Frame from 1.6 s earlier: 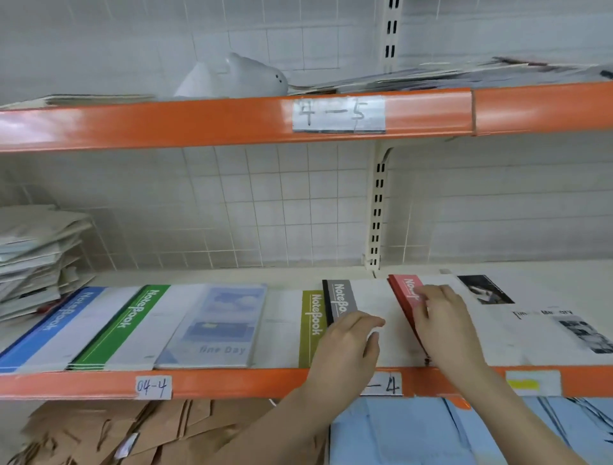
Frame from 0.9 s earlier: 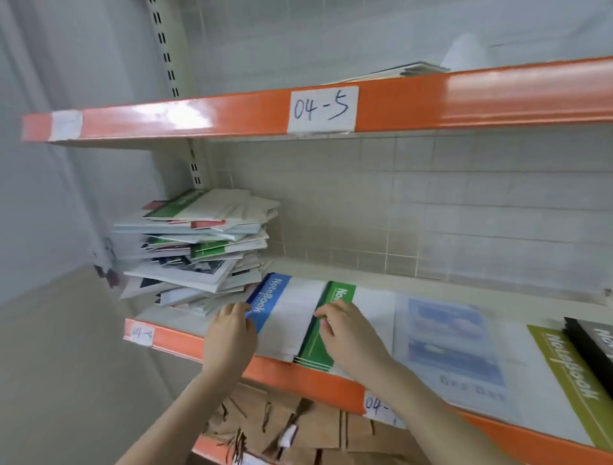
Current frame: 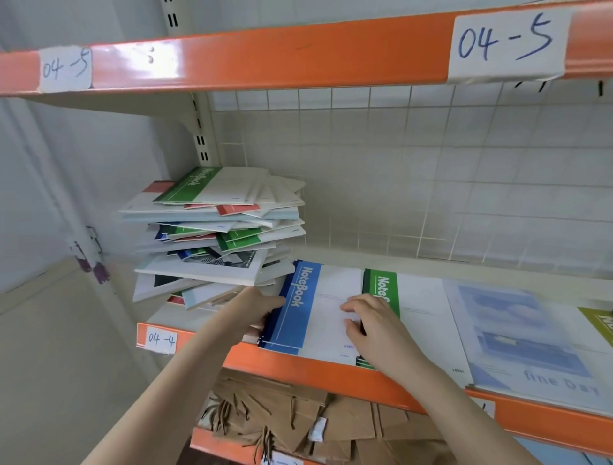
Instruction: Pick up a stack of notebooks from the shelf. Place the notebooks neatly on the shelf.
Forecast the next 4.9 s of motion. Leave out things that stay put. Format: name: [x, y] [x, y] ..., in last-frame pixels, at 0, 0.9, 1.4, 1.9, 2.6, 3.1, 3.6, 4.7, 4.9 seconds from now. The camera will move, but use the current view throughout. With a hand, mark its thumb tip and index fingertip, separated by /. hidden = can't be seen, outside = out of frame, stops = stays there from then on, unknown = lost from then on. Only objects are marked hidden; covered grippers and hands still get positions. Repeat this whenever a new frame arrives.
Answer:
stack of blue-striped notebooks: [316, 312] [316, 303] [325, 299] [340, 290] [449, 228] [435, 271] [434, 263] [311, 305] [311, 307]
left hand: [283, 301]/[276, 312] [294, 277]/[287, 293] [307, 279]/[300, 284] [320, 265]/[310, 260] [390, 245]/[386, 215] [404, 282]/[392, 258] [399, 279]/[387, 256] [297, 291]/[281, 299] [296, 295]/[285, 300]
right hand: [344, 313]/[337, 296] [347, 307]/[342, 295] [361, 298]/[351, 290] [362, 301]/[351, 292] [470, 230]/[460, 224] [448, 264]/[452, 249] [432, 276]/[443, 250] [357, 286]/[353, 299] [380, 277]/[370, 272]

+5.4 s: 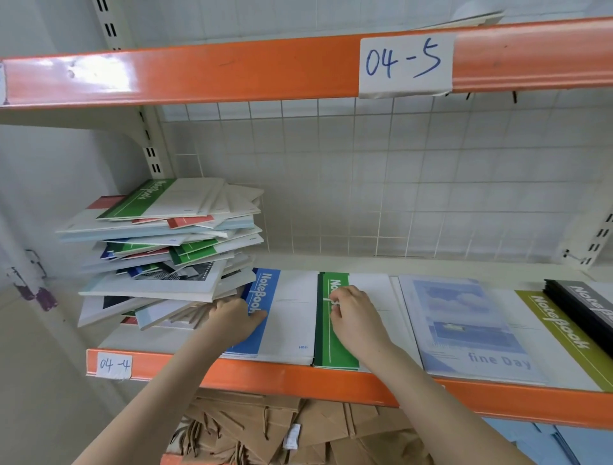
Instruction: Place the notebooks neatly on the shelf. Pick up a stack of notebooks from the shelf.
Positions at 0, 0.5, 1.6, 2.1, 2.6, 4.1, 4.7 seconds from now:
green-striped notebook: [156, 198] [156, 198] [156, 198] [156, 198] [156, 198] [211, 206] [236, 211]
green-striped notebook: hidden hidden hidden hidden hidden [147, 193] [179, 202]
left hand: [261, 309]/[242, 321] [333, 265]/[323, 274] [363, 274]/[364, 266] [415, 298]/[416, 281] [392, 283]/[398, 272] [196, 201]/[204, 191] [192, 214]/[191, 222]
right hand: [335, 300]/[329, 290] [354, 287]/[345, 281] [382, 317]/[376, 297] [481, 312]/[482, 303] [465, 281]/[455, 269] [242, 213]/[247, 214] [269, 220]/[270, 218]

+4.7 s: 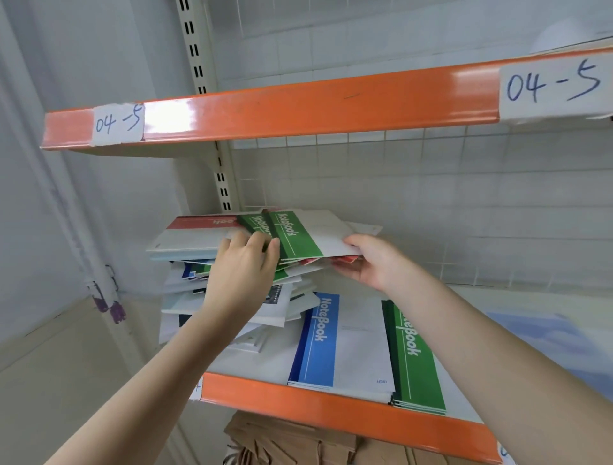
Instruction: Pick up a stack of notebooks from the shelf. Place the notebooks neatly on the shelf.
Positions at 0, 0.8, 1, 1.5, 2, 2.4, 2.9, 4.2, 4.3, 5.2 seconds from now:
green-striped notebook: [311, 235] [402, 279] [452, 283] [525, 323] [465, 365] [466, 352] [482, 374] [482, 374] [482, 374] hidden
green-striped notebook: [257, 225] [330, 254] [366, 256] [357, 249] [337, 259] [344, 264] [377, 272] [467, 338] [451, 343] [442, 343]
red-striped notebook: hidden [303, 247] [344, 247] [306, 212] [278, 233] [285, 240] [317, 251] [366, 256] [360, 264] [351, 278]
red-striped notebook: hidden [333, 212] [376, 212] [343, 172] [307, 196] [316, 201] [347, 212] [329, 183] [326, 190] [314, 205]
left hand: [273, 237]/[266, 245] [368, 289]/[358, 265] [391, 288]/[392, 272] [349, 257]/[349, 241] [326, 270]/[325, 253] [333, 276]/[335, 260] [357, 282]/[359, 266] [344, 267]/[336, 253] [341, 274]/[334, 259] [325, 280]/[323, 265]
right hand: [340, 244]/[340, 242] [429, 300]/[421, 285] [471, 308]/[467, 299] [551, 324]/[532, 324] [489, 347]/[490, 326] [433, 377]/[422, 342] [477, 339]/[455, 333] [530, 333]/[516, 318] [508, 342]/[499, 317] [406, 387]/[392, 348]

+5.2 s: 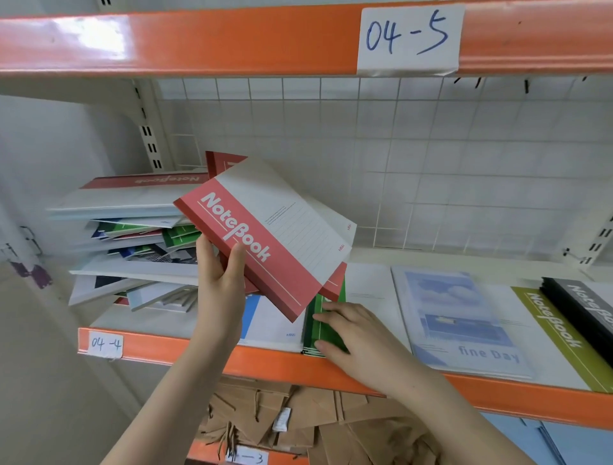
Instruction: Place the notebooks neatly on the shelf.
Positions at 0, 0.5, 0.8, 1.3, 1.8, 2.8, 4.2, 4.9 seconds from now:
red-striped notebook: [263, 238] [263, 242] [264, 243] [354, 293] [452, 307] outside outside hidden
red-striped notebook: hidden hidden hidden [297, 226] [384, 249] outside outside outside
red-striped notebook: [223, 162] [226, 168] [227, 170] [304, 181] [415, 196] outside outside outside
left hand: [236, 239]/[233, 224] [236, 245]/[233, 232] [237, 245]/[234, 230] [308, 261]/[293, 239] [407, 277]/[396, 256] outside outside outside
right hand: [314, 338]/[309, 304] [300, 346]/[297, 333] [336, 308]/[325, 309] [374, 289]/[391, 269] [496, 290]/[491, 289] outside outside outside

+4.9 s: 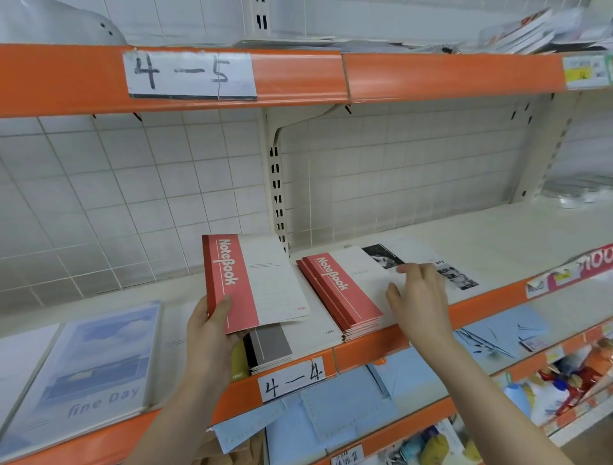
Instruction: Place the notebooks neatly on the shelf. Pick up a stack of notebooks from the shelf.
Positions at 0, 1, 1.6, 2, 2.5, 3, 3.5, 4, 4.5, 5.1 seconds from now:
red-striped notebook: [255, 281] [354, 284] [351, 288] [349, 288] [355, 300] stops
red-striped notebook: outside outside outside outside outside outside outside outside outside [13, 369]
white notebook with grayscale photo cover: outside outside outside outside outside outside outside outside outside [58, 289]
left hand: [228, 294]/[227, 283] [338, 292]/[330, 283] [356, 319]/[336, 293] [357, 323]/[336, 300] [139, 353]/[158, 347] outside outside outside outside outside
right hand: [396, 286]/[404, 267] [411, 264]/[404, 270] [404, 298]/[408, 296] [405, 296]/[409, 293] [184, 311]/[182, 312] outside outside outside outside [12, 326]/[89, 301]

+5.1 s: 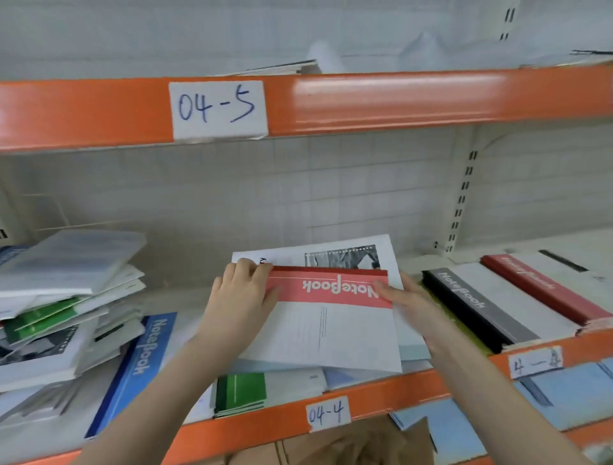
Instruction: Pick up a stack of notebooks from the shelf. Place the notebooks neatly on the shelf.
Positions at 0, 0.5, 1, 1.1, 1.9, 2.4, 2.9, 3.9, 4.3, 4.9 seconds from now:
red-striped notebook: [321, 318] [467, 329] [549, 303] [541, 266] [560, 276] [581, 283] [576, 284] stops
white notebook with grayscale photo cover: [330, 261] [472, 266] outside outside outside outside outside outside outside outside
left hand: [275, 289]/[261, 281] [465, 291]/[431, 270] [539, 254]/[517, 265] [527, 237]/[522, 257] [557, 272]/[534, 264] outside/[589, 285] [608, 319]/[575, 314] [606, 317]/[575, 311] [609, 320]/[577, 316] outside/[586, 291]
right hand: [369, 281]/[365, 272] [529, 282]/[503, 285] outside outside outside outside outside [611, 287]/[592, 275] outside/[601, 281] [610, 287]/[590, 285]

